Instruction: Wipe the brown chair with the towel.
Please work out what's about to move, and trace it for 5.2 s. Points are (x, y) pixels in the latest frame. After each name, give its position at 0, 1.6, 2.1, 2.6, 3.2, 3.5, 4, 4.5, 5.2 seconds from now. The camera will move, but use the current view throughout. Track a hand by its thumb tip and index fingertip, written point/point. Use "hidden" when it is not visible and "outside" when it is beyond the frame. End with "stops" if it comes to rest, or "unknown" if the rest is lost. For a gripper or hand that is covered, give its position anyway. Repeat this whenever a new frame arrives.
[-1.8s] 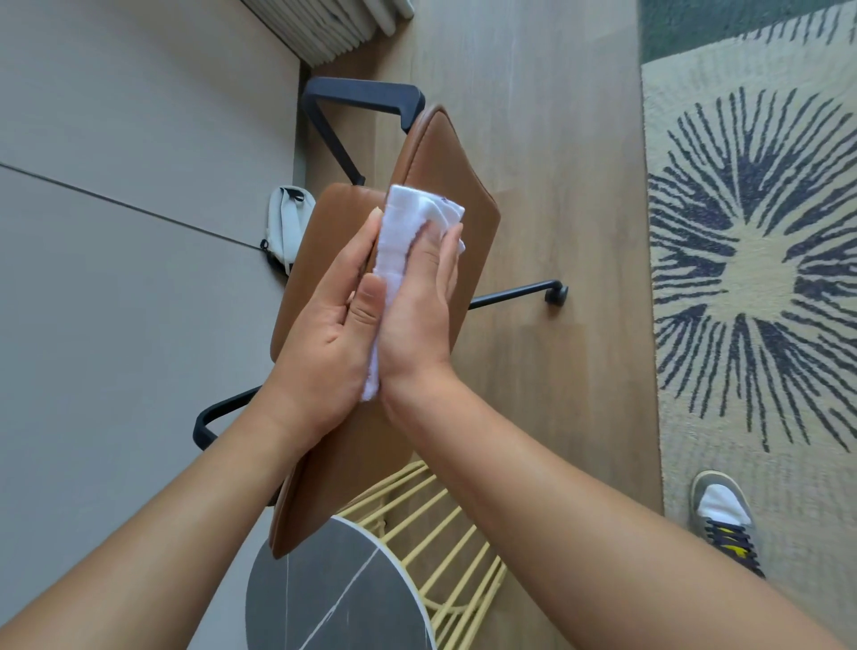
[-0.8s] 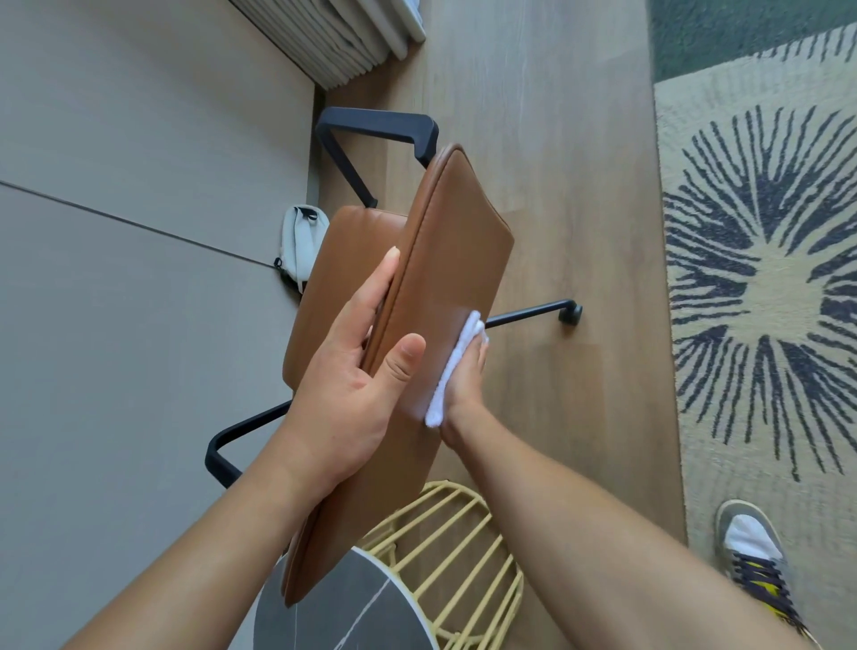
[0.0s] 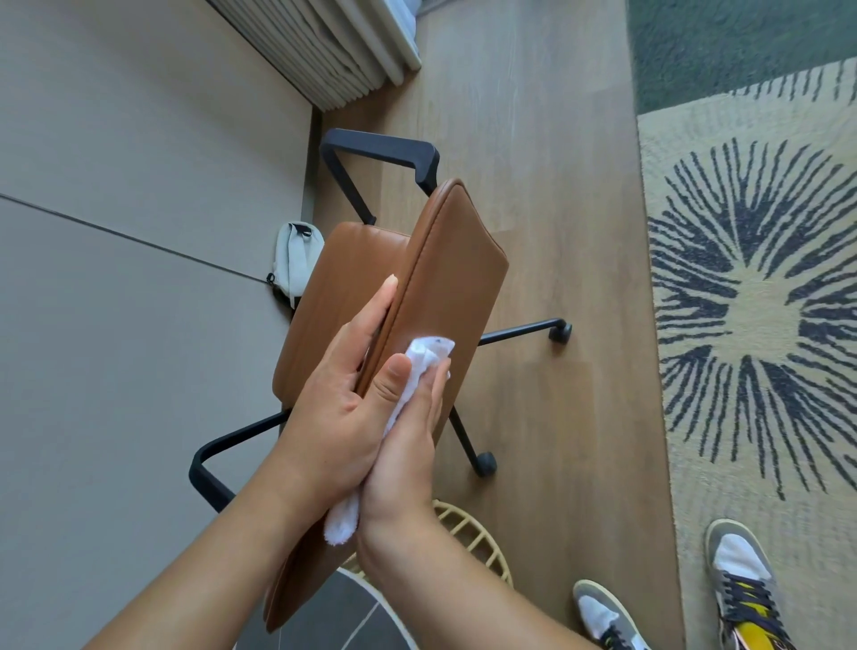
white towel: (406, 389) hidden hidden (442, 222) (467, 324) (418, 455) (433, 378) (431, 287) (412, 245)
left hand: (406, 355)/(392, 277) (404, 344)/(392, 274) (379, 328)/(391, 273) (388, 323)/(392, 268) (396, 325)/(396, 264) (395, 324)/(394, 268) (389, 335)/(393, 276) (391, 313)/(396, 259) (387, 304)/(400, 258)

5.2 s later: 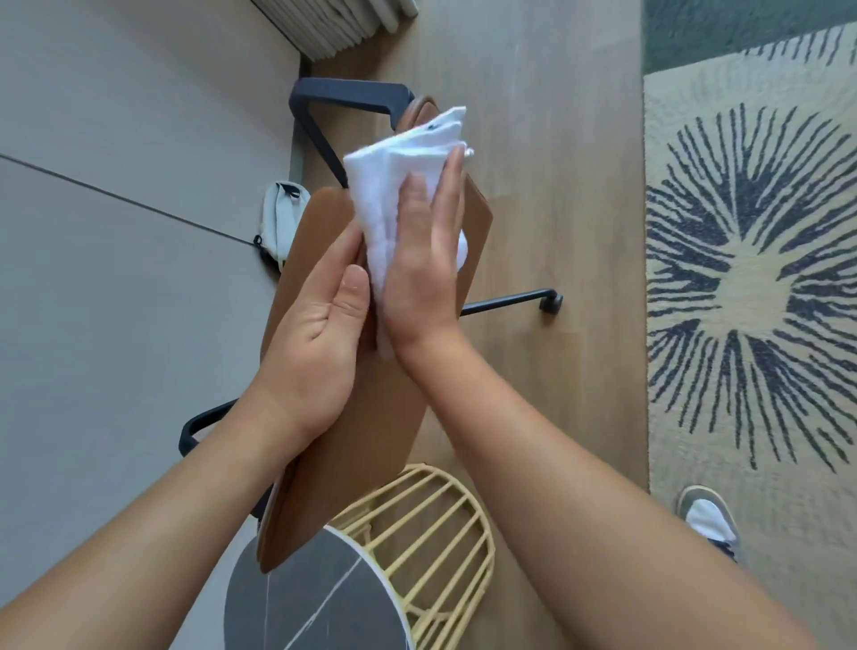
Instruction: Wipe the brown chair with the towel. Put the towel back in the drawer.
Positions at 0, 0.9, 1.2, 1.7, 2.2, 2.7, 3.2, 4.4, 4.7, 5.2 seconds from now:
white towel: (391, 201) (360, 450) (405, 454) (493, 621) outside outside outside hidden hidden hidden
left hand: (361, 262)/(377, 213) (358, 278)/(370, 217) (363, 271)/(371, 212) (403, 412)/(468, 337) outside outside unknown
right hand: (412, 186)/(452, 156) (398, 402)/(386, 401) (424, 417)/(448, 471) (465, 530)/(526, 611) outside outside outside unknown

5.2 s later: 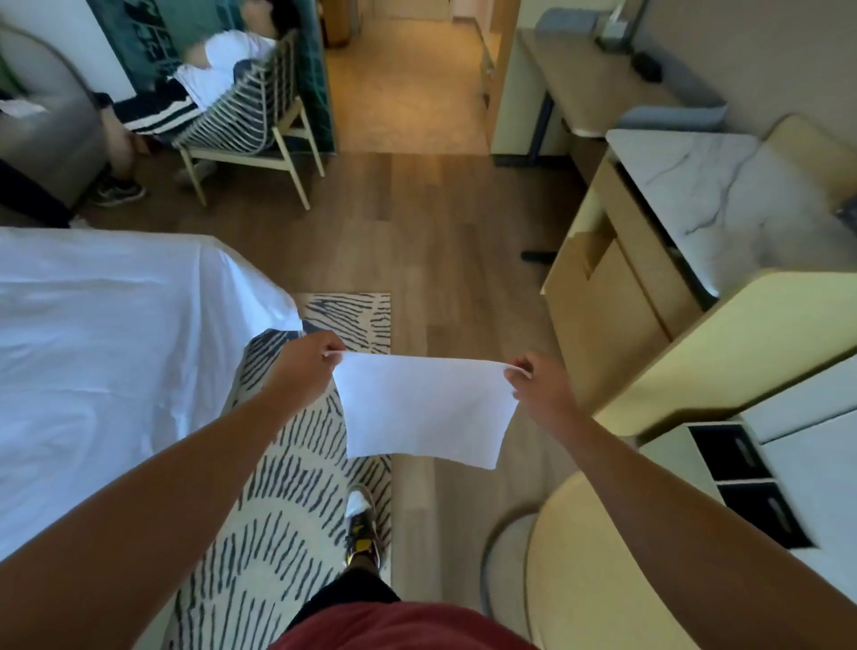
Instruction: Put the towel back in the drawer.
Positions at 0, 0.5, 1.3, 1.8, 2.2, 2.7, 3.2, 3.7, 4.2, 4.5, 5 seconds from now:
white towel: (426, 407) (406, 254) (471, 168) (518, 145) (548, 131) (563, 127) (556, 133) (562, 144) (573, 134) (583, 126) (603, 86)
left hand: (333, 350)/(340, 354) (340, 221)/(343, 224) (427, 142)/(428, 144) (493, 118)/(495, 118) (538, 107)/(538, 105) (573, 119)/(574, 119) (578, 121)/(581, 125) (578, 121)/(583, 118) (578, 116)/(583, 108) (589, 106)/(594, 98) (621, 54)/(626, 43)
right hand: (510, 373)/(512, 379) (480, 245)/(479, 250) (522, 167)/(520, 170) (563, 157)/(563, 157) (584, 152)/(584, 148) (579, 133)/(576, 124) (577, 132)/(579, 130) (588, 160)/(592, 161) (603, 141)/(605, 136) (620, 124)/(622, 122) (648, 68)/(641, 84)

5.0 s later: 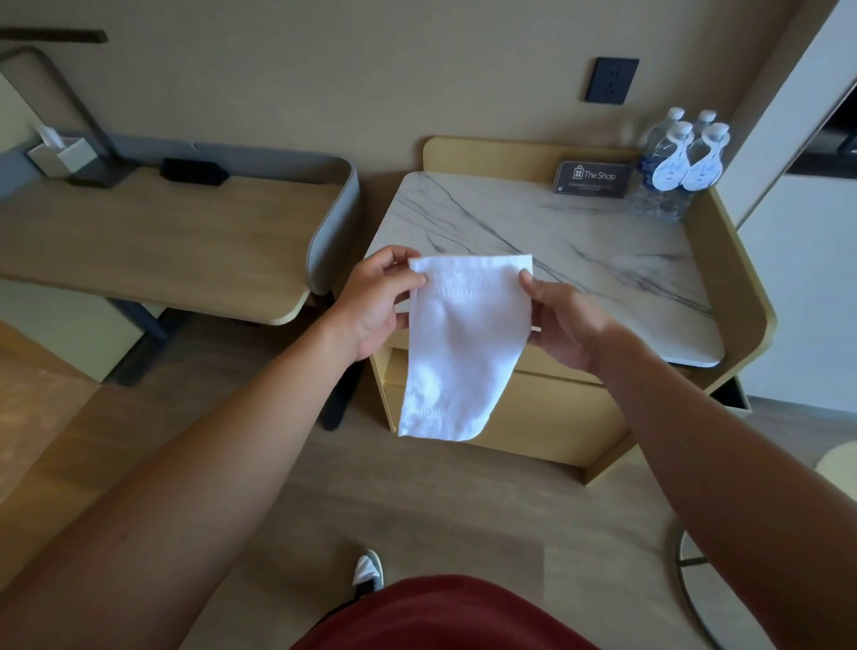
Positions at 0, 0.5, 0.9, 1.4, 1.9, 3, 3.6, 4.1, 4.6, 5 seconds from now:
white towel: (463, 343) (415, 334) (393, 320) (394, 312) (408, 268) (391, 305) (407, 373) (418, 412) (424, 392) (431, 367)
left hand: (423, 283)/(422, 269) (365, 250)/(391, 265) (369, 282)/(363, 251) (363, 292)/(376, 272) (363, 207)/(376, 228) (361, 310)/(380, 273) (381, 390)/(391, 348) (396, 424)/(402, 388) (404, 401)/(407, 373) (414, 372)/(414, 349)
right hand: (515, 280)/(494, 291) (423, 271)/(398, 291) (418, 300)/(438, 275) (433, 304)/(433, 281) (464, 224)/(440, 244) (421, 342)/(414, 300) (430, 405)/(433, 360) (439, 438)/(439, 400) (441, 411)/(439, 382) (444, 380)/(447, 355)

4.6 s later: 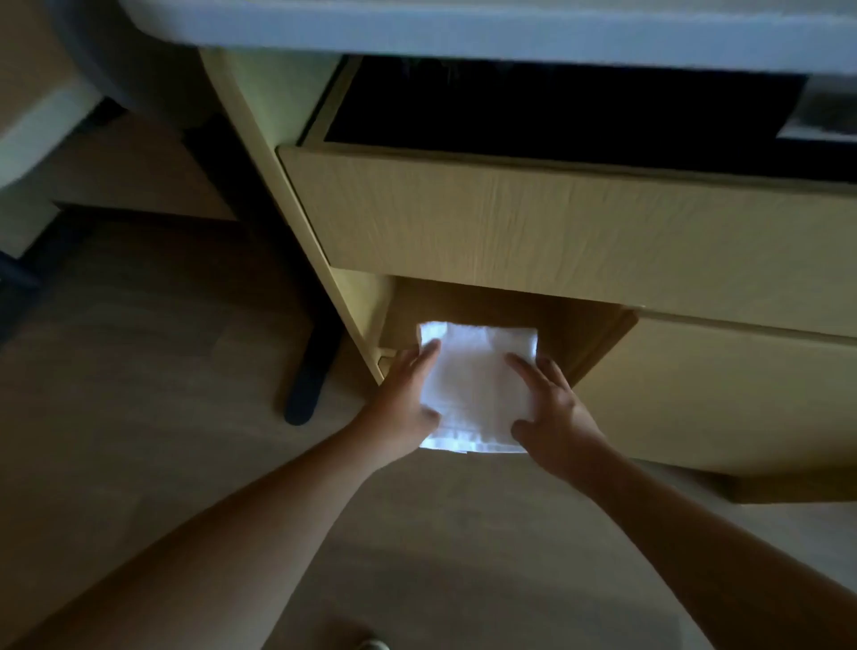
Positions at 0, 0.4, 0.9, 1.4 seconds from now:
white towel: (475, 386) (480, 320) (479, 303) (483, 308)
left hand: (430, 408)/(432, 339) (445, 332)/(441, 281) (445, 338)/(452, 307) (471, 343)/(470, 297)
right hand: (520, 429)/(509, 357) (513, 348)/(514, 292) (495, 355)/(507, 316) (491, 362)/(509, 324)

